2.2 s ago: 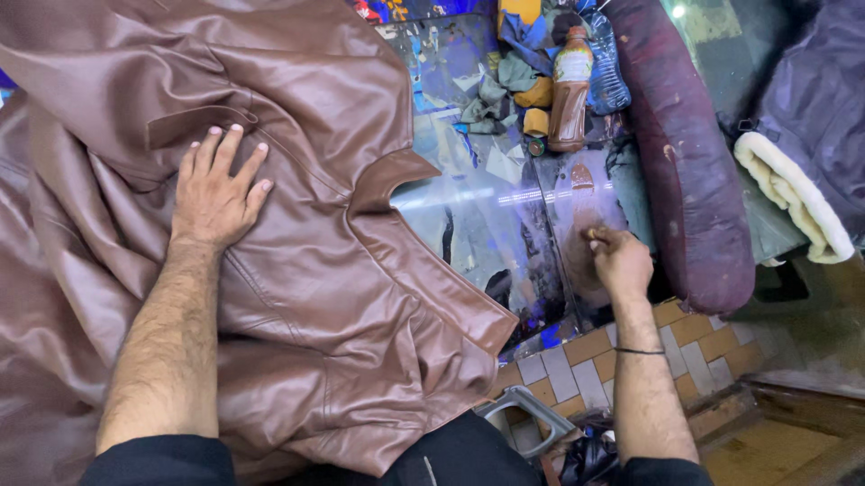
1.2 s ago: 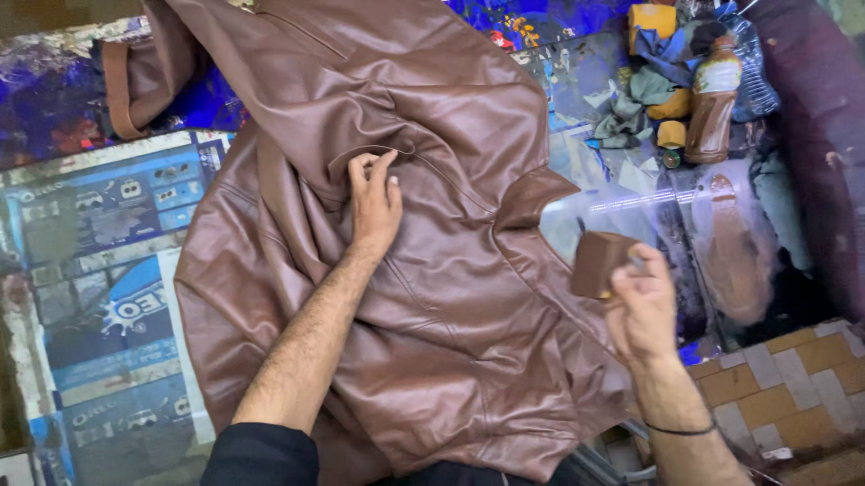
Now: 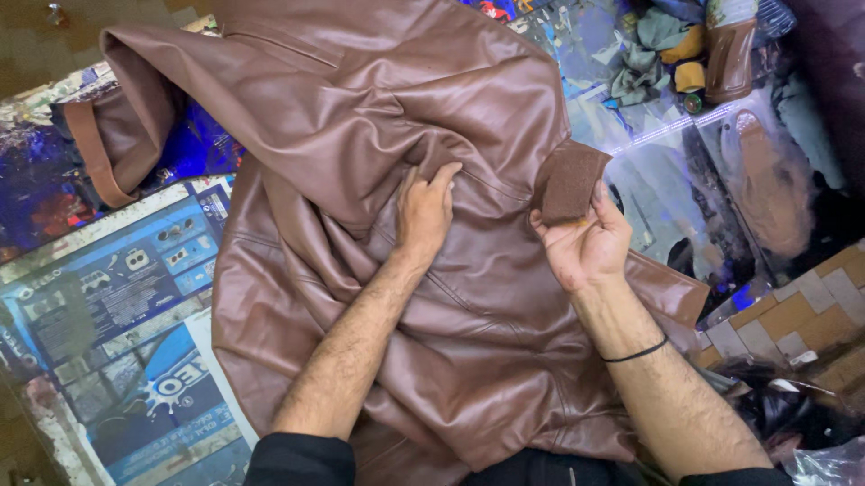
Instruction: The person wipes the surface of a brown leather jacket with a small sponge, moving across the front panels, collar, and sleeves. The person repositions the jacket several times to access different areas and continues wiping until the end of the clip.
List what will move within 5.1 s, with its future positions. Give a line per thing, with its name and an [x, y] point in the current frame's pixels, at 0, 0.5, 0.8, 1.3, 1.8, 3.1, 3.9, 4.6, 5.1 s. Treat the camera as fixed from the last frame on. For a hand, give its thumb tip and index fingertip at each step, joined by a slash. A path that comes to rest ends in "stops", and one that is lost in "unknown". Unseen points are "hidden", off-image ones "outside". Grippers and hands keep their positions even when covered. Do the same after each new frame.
brown leather jacket: [419, 243] [410, 241] [410, 240] [407, 243] [395, 249] [399, 258] stops
small brown-stained yellow sponge: [569, 186] [556, 195] [519, 214] [555, 199] [462, 203] [430, 179] [410, 179] [473, 214] [408, 195]
left hand: [449, 189]/[456, 166] [401, 145]/[409, 127] [427, 172]/[431, 127] [428, 168]/[423, 130] [410, 160]/[423, 140] [410, 163]/[422, 132] [397, 154]/[411, 127] [401, 178]/[416, 161] [402, 179]/[405, 159]
right hand: [601, 186]/[579, 168] [583, 194]/[580, 172] [532, 217]/[547, 190] [581, 199]/[585, 171] [471, 221]/[462, 202] [446, 191]/[430, 182] [431, 190]/[414, 180] [479, 227]/[485, 203] [423, 213]/[417, 194]

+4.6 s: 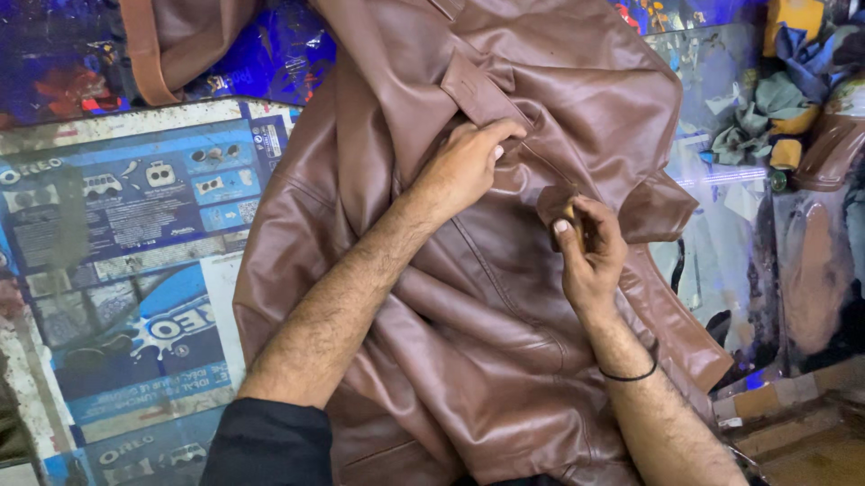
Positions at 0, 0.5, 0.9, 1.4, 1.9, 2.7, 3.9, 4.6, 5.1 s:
brown leather jacket: [459, 236] [460, 231] [467, 220] [469, 222] [468, 226] [463, 234] [479, 224] stops
small brown-stained yellow sponge: [558, 209] [498, 168] [495, 148] [527, 175] [492, 149] [492, 151] [476, 173] [469, 159] [466, 159]
left hand: [493, 147]/[518, 134] [493, 148]/[503, 128] [475, 151]/[503, 125] [478, 143]/[503, 123] [474, 140]/[503, 119] [466, 145]/[503, 122] [447, 161]/[486, 133] [427, 170]/[492, 125] [428, 172]/[490, 123]
right hand: [560, 224]/[576, 202] [505, 192]/[509, 170] [500, 165]/[499, 156] [524, 192]/[535, 167] [496, 163]/[502, 151] [491, 170]/[492, 157] [480, 190]/[483, 176] [465, 178]/[468, 168] [464, 181]/[464, 168]

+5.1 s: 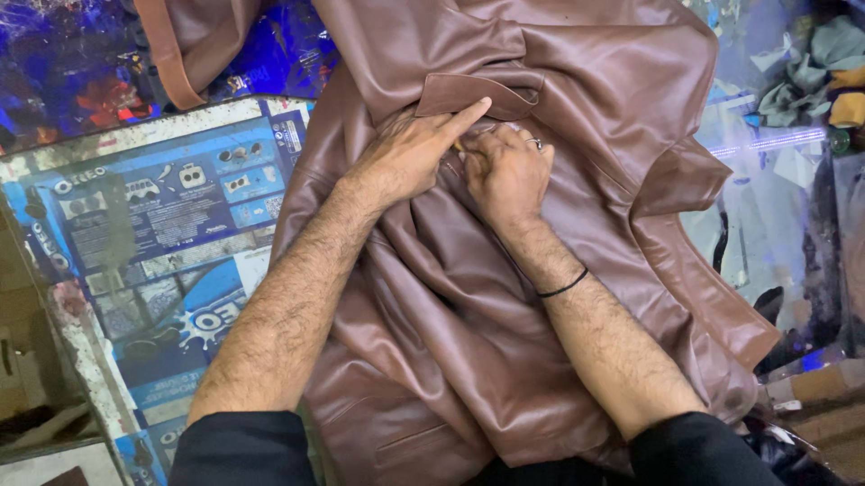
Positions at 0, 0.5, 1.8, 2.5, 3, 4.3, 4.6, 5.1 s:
brown leather jacket: [480, 216] [476, 215] [470, 213] [469, 213] [471, 213] [467, 211] [469, 206] [500, 191]
small brown-stained yellow sponge: [466, 143] [494, 144] [508, 175] [551, 208] [508, 168] [565, 197] [562, 159] outside
left hand: [427, 159]/[486, 103] [434, 161]/[486, 101] [465, 225]/[473, 121] [464, 227]/[476, 128] [465, 230]/[479, 133] [507, 215]/[517, 195] [508, 171]/[523, 143] [539, 257]/[543, 212]
right hand: [466, 166]/[464, 152] [492, 165]/[490, 150] [518, 189]/[502, 184] [568, 219]/[545, 213] [526, 187]/[509, 169] [578, 215]/[570, 195] [571, 178]/[553, 160] [861, 282]/outside

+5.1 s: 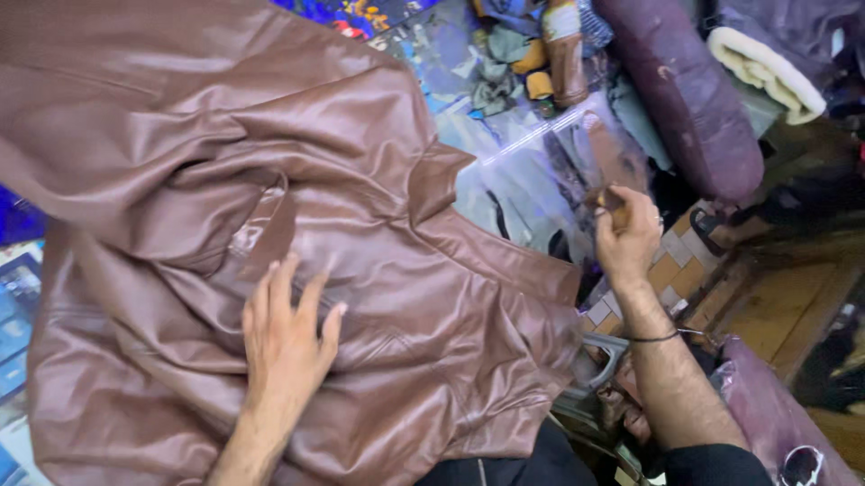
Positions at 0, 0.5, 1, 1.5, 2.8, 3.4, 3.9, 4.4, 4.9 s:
brown leather jacket: [270, 270] [324, 253] [335, 272] [345, 296] [279, 319] [274, 311] [268, 303] [269, 310] [279, 308]
small brown-stained yellow sponge: [604, 203] [657, 119] [644, 145] [651, 175] [429, 233] [405, 244] [354, 225] [347, 214] [340, 237]
left hand: [339, 310]/[321, 271] [375, 325]/[370, 307] [383, 332]/[375, 311] [395, 345]/[382, 332] [316, 248]/[315, 235] [311, 249]/[307, 229] [402, 369]/[373, 344] [400, 371]/[376, 358] [384, 367]/[374, 363]
right hand: [602, 211]/[615, 193] [659, 125]/[667, 111] [659, 148]/[656, 134] [654, 178]/[652, 164] [456, 225]/[446, 199] [414, 253]/[423, 222] [371, 241]/[351, 239] [359, 225]/[345, 224] [354, 250]/[338, 251]

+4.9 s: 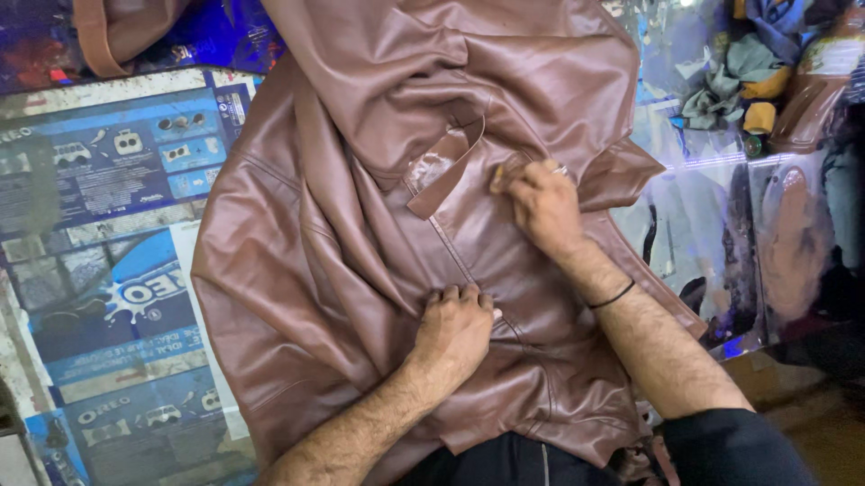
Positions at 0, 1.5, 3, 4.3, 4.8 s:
brown leather jacket: [416, 216] [424, 217] [431, 225] [460, 221] [445, 215]
small brown-stained yellow sponge: [504, 177] [493, 206] [483, 252] [497, 172] [477, 213]
left hand: [488, 315]/[478, 306] [437, 236]/[411, 160] [447, 269]/[417, 189] [441, 90]/[428, 85] [437, 39]/[431, 28]
right hand: [511, 195]/[497, 189] [513, 208]/[501, 200] [505, 255]/[485, 248] [509, 190]/[491, 178] [490, 236]/[471, 225]

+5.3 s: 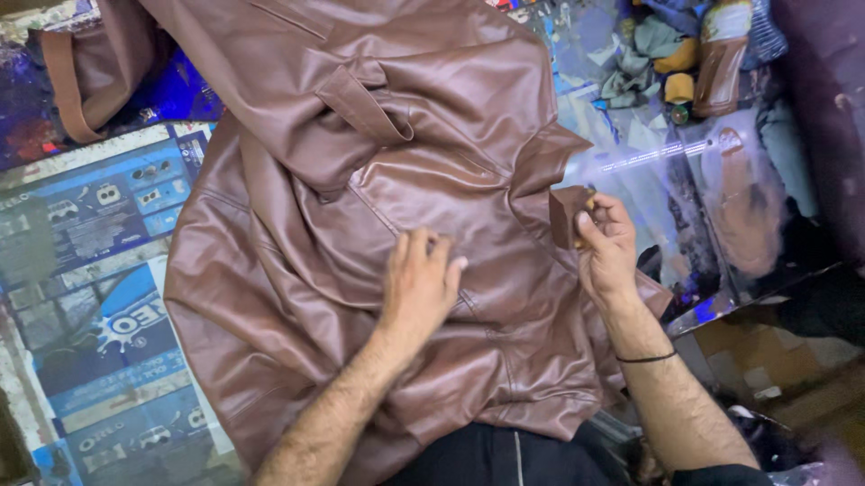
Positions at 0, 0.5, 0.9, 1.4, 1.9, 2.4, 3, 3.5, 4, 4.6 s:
brown leather jacket: [372, 223] [356, 193] [372, 226] [349, 251] [345, 256] [346, 257] [356, 269] stops
small brown-stained yellow sponge: [569, 216] [538, 159] [561, 191] [482, 205] [447, 205] [457, 219] [474, 264] [438, 219] [443, 283] [427, 233]
left hand: [464, 262]/[450, 241] [510, 342]/[495, 281] [527, 338]/[504, 291] [543, 345]/[526, 305] [540, 343]/[524, 305] [502, 325]/[475, 295] [479, 338]/[449, 301] [451, 326]/[417, 293] [410, 304]/[399, 296] [402, 311]/[395, 296]
right hand: [583, 215]/[589, 194] [527, 175]/[529, 153] [580, 182]/[581, 158] [494, 218]/[487, 202] [457, 205]/[443, 205] [472, 220]/[458, 216] [483, 261]/[469, 258] [447, 225]/[437, 220] [461, 278]/[440, 277] [439, 240]/[426, 240]

